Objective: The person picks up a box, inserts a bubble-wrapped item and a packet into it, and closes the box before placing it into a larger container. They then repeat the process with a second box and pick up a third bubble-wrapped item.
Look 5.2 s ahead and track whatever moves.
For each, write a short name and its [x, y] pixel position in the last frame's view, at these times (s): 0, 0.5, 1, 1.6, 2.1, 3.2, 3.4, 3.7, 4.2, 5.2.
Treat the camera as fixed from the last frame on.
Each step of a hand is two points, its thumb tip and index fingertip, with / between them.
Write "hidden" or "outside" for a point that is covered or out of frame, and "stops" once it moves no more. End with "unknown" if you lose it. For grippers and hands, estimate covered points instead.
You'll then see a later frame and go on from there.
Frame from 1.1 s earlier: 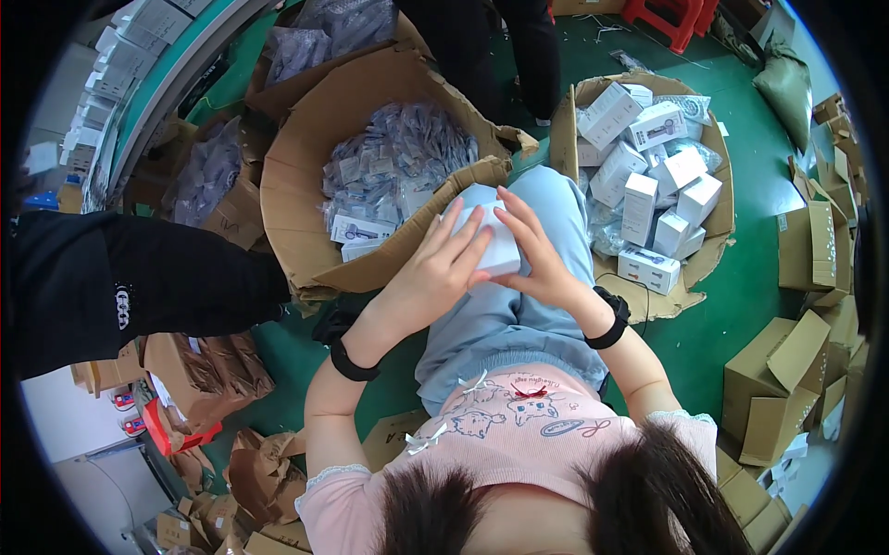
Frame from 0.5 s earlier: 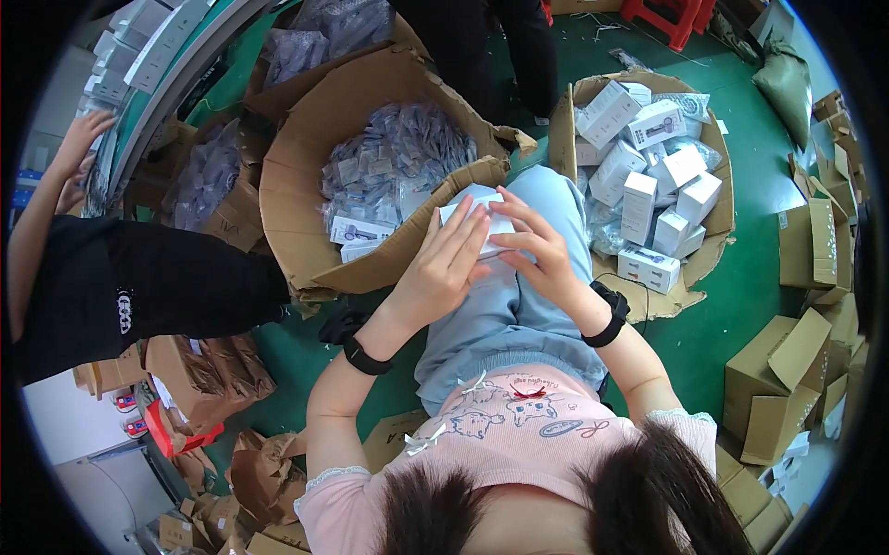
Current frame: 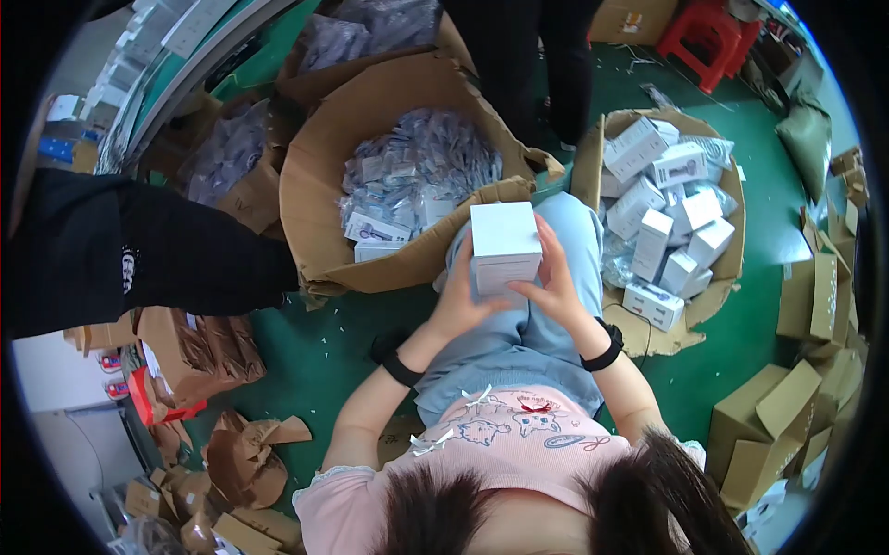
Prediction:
white product box: [506, 250] [369, 194] [398, 234] [382, 231] stops
bubble-wrapped item: hidden hidden hidden [588, 229] [579, 228] [591, 234] [605, 250] [619, 255] [527, 221] [508, 277]
left hand: [509, 299]/[477, 234] [362, 223]/[375, 176] [384, 251]/[399, 219] [407, 244]/[405, 209] [502, 309]/[506, 287] [507, 304]/[511, 286] [506, 298]/[512, 280] [549, 303]/[543, 248] [528, 289]/[514, 228] [522, 298]/[507, 241]
right hand: [512, 294]/[523, 242] [554, 242]/[550, 219] [552, 246]/[546, 233] [628, 262]/[629, 251] [571, 230]/[580, 245] [595, 230]/[589, 235] [618, 244]/[607, 249] [633, 287]/[614, 261] [531, 252]/[548, 180] [511, 266]/[497, 251]

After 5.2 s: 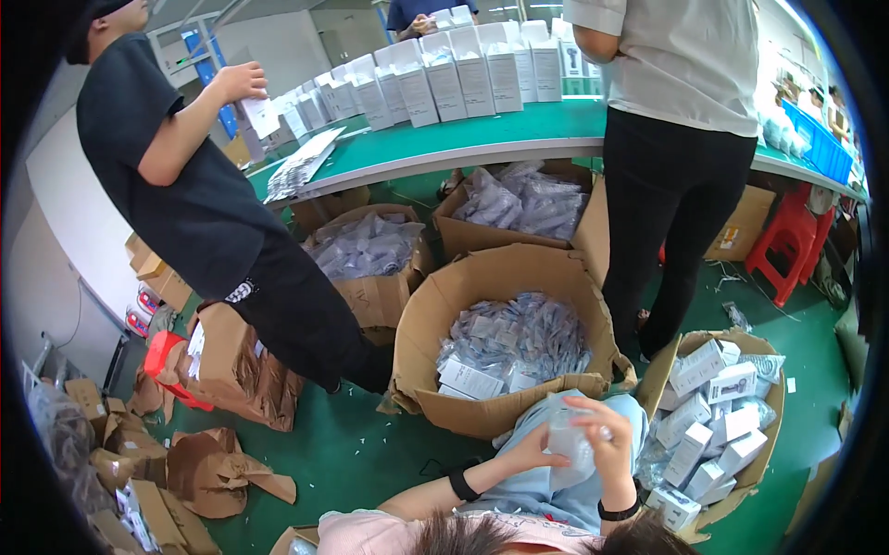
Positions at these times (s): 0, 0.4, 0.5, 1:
bubble-wrapped item: [571, 440] [578, 434] [578, 434] [596, 438]
left hand: [569, 464]/[573, 421] [571, 456]/[575, 408] [568, 453]/[566, 408] [525, 319]/[520, 284]
right hand: [578, 431]/[571, 420] [630, 410]/[628, 386] [634, 408]/[639, 378] [617, 406]/[622, 387]

